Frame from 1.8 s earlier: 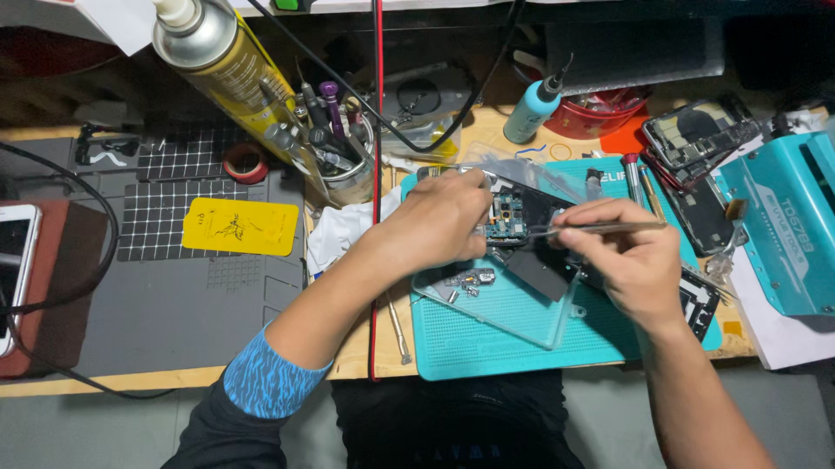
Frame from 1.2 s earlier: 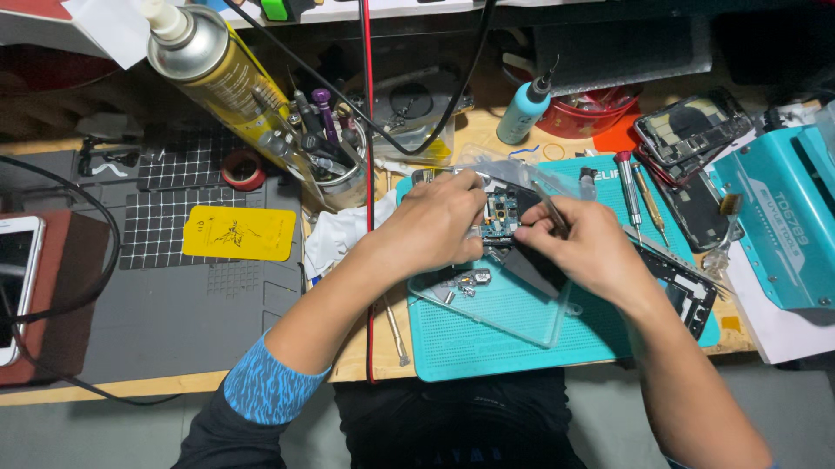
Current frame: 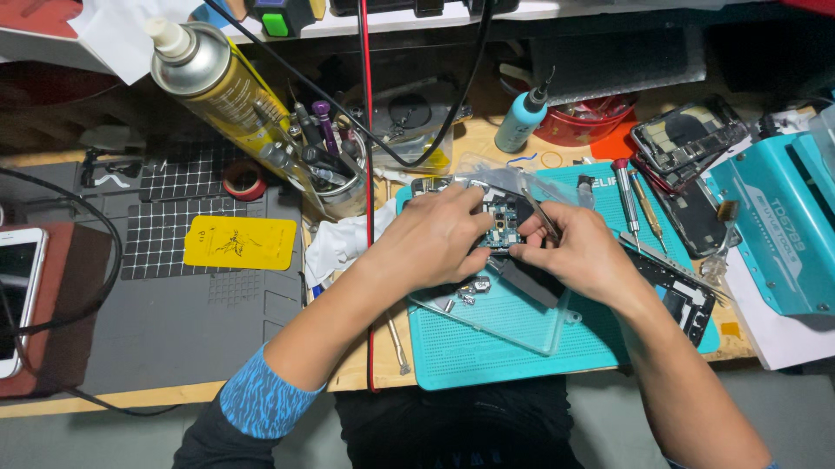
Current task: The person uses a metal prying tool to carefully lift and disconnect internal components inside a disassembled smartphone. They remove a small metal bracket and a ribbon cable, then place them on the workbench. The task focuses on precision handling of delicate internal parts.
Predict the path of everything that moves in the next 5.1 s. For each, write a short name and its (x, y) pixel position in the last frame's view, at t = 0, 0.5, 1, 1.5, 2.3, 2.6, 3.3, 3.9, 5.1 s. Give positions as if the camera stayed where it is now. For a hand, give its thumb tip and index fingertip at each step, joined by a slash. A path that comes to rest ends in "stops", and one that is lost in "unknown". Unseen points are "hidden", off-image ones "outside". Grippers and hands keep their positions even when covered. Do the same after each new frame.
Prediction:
opened smartphone with blue circuit board: (496, 224) (488, 223) (487, 222) (488, 224) (497, 202) (502, 199) (506, 193) (506, 186) (516, 180)
metal tweezers: (544, 218) (547, 218) (561, 213) (562, 216) (586, 216) (602, 245) (603, 269) (645, 234) (616, 214)
left hand: (486, 258)/(482, 230) (471, 267)/(480, 223) (459, 259)/(477, 222) (455, 261)/(477, 221) (477, 231)/(486, 188) (486, 227)/(489, 191) (499, 242)/(482, 190) (514, 235)/(477, 210) (451, 170)/(461, 142)
right hand: (515, 253)/(526, 239) (515, 251)/(526, 238) (533, 227)/(524, 225) (534, 231)/(524, 228) (549, 233)/(544, 221) (548, 257)/(553, 238) (554, 268)/(556, 241) (578, 217)/(595, 191) (565, 227)/(545, 210)

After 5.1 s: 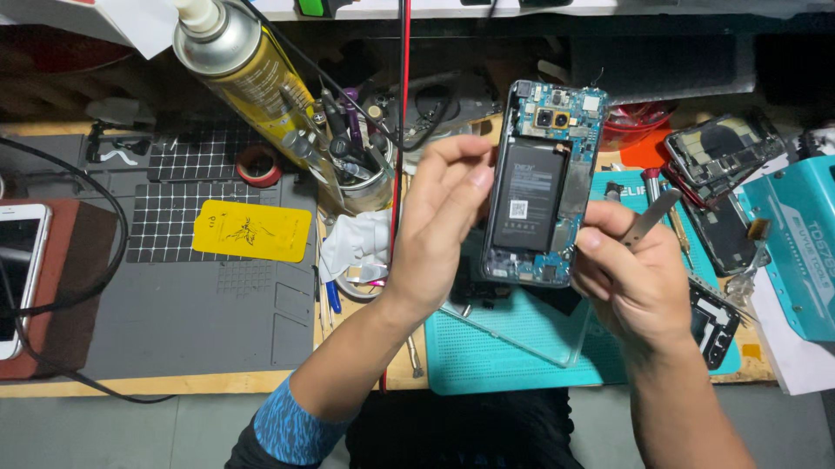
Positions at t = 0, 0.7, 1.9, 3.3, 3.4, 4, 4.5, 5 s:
opened smartphone with blue circuit board: (543, 184) (524, 211) (529, 231) (534, 242) (531, 244) (531, 253) stops
metal tweezers: (643, 225) (674, 258) (677, 170) (686, 212) (684, 218) (686, 231) (683, 232) (661, 192)
left hand: (479, 169)/(488, 140) (464, 145)/(566, 170) (525, 206)/(571, 205) (544, 237)/(579, 221) (542, 237)/(575, 222) (534, 229)/(571, 232) (530, 220)/(573, 234) (522, 213)/(575, 221)
right hand: (588, 235)/(568, 215) (608, 262)/(587, 246) (588, 172)/(585, 139) (597, 201)/(609, 165) (593, 201)/(609, 165) (592, 212)/(612, 178) (594, 218)/(623, 158) (588, 207)/(580, 176)

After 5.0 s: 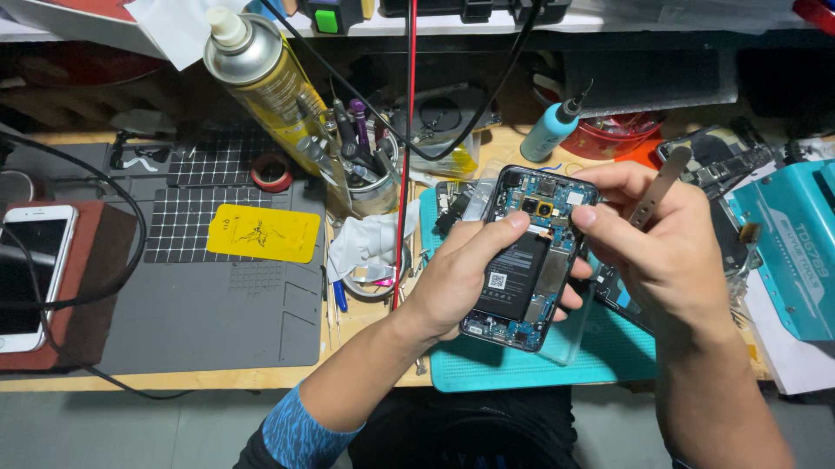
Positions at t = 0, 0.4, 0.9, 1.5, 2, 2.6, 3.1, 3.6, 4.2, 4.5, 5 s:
opened smartphone with blue circuit board: (527, 258) (528, 244) (537, 247) (533, 247) (529, 239) (529, 246) (528, 244) (525, 233) (522, 265) (527, 263) (524, 269)
metal tweezers: (652, 195) (657, 207) (679, 235) (687, 233) (647, 262) (671, 266) (714, 245) (704, 231) (693, 237) (672, 251) (661, 219)
left hand: (520, 215)/(572, 223) (548, 258)/(548, 209) (530, 277)/(565, 184) (523, 233)/(570, 178) (521, 243)/(561, 179) (523, 228)/(570, 173) (518, 234)/(558, 178) (540, 263)/(551, 195) (534, 228)/(571, 241) (544, 251)/(553, 269) (548, 260)/(545, 284)
right hand: (584, 210)/(576, 182) (585, 220)/(583, 165) (608, 258)/(603, 204) (622, 258)/(602, 213) (566, 308)/(576, 180) (597, 265)/(594, 184) (625, 237)/(626, 181) (627, 213)/(633, 172) (589, 223)/(601, 192) (573, 218)/(589, 187) (557, 214)/(570, 196)

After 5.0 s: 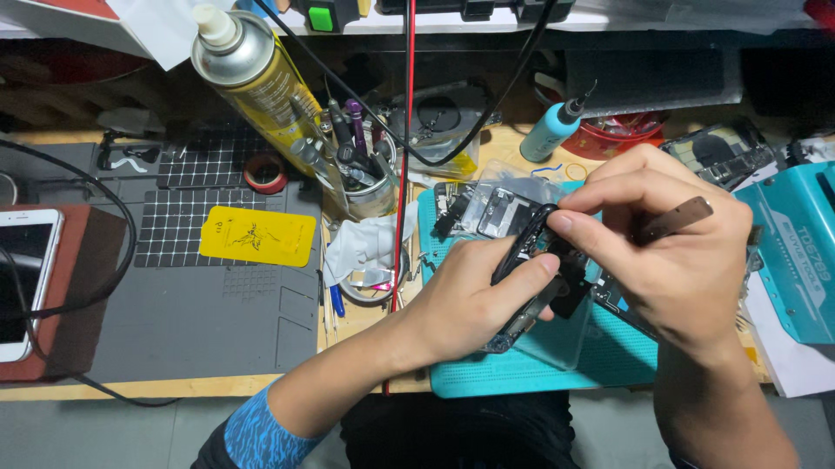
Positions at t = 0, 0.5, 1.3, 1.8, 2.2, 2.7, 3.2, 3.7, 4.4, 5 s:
opened smartphone with blue circuit board: (524, 274) (530, 290) (521, 274) (518, 266) (518, 268) (519, 282) (522, 291) (522, 296) (506, 288) (503, 284)
metal tweezers: (665, 224) (685, 207) (656, 198) (654, 192) (655, 195) (625, 213) (630, 217) (644, 211) (624, 207) (606, 197)
left hand: (549, 264)/(545, 287) (541, 254)/(569, 279) (534, 243)/(562, 259) (527, 238)/(556, 256) (525, 242)/(559, 253) (534, 259)/(554, 277) (540, 268)/(557, 292) (538, 278)/(549, 302) (534, 264)/(544, 280) (533, 257)/(544, 268)
right hand: (558, 218)/(572, 200) (591, 204)/(586, 190) (587, 219)/(574, 210) (590, 226)/(573, 210) (584, 228)/(573, 212) (562, 230)/(552, 224) (556, 237)/(557, 235) (572, 239)/(562, 232) (566, 235)/(556, 229) (544, 232)/(548, 229)

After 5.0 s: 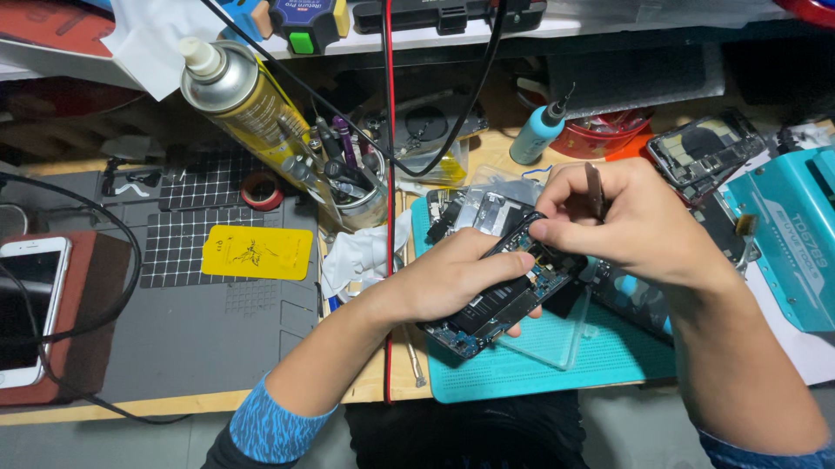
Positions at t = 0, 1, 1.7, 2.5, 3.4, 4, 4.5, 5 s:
opened smartphone with blue circuit board: (500, 287) (502, 253) (507, 262) (487, 211) (482, 217) (474, 202) stops
metal tweezers: (596, 195) (603, 199) (614, 196) (573, 192) (578, 213) (583, 209) (582, 214) (585, 218)
left hand: (527, 258)/(540, 268) (500, 220)/(523, 231) (503, 231)/(526, 242) (467, 179)/(488, 172) (502, 208)/(503, 199) (498, 191)/(501, 189) (504, 202)/(506, 198) (505, 203)/(507, 200)
right hand: (538, 233)/(542, 230) (547, 222)/(546, 217) (550, 215)/(550, 209) (520, 203)/(520, 206) (522, 224)/(520, 220) (532, 232)/(522, 226) (525, 238)/(526, 226) (528, 239)/(527, 228)

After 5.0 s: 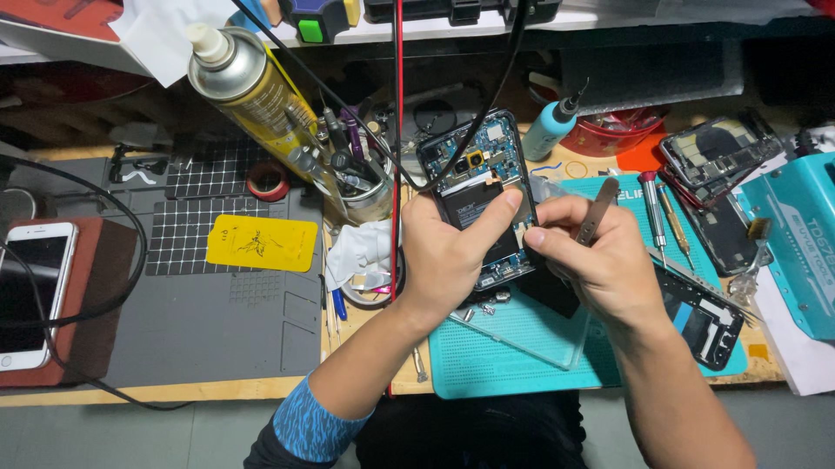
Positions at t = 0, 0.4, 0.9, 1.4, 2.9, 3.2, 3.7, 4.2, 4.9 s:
opened smartphone with blue circuit board: (480, 201) (481, 202) (485, 203) (494, 209) (519, 223) (502, 243) (502, 176) (493, 186) (506, 197)
metal tweezers: (594, 218) (595, 218) (599, 222) (599, 214) (634, 180) (598, 189) (616, 184) (628, 241) (648, 288)
left hand: (513, 200)/(515, 197) (515, 204)/(516, 197) (518, 203)/(520, 198) (520, 204)/(521, 188) (505, 229)/(518, 180) (498, 238)/(521, 187) (523, 236)/(514, 106) (482, 208)/(520, 131) (479, 199)/(539, 155)
right hand: (534, 237)/(534, 226) (532, 237)/(534, 227) (539, 233)/(539, 227) (545, 226)/(534, 205) (583, 188)/(566, 180) (549, 209)/(543, 205) (578, 189)/(561, 189) (565, 234)/(575, 185) (576, 233)/(585, 205)

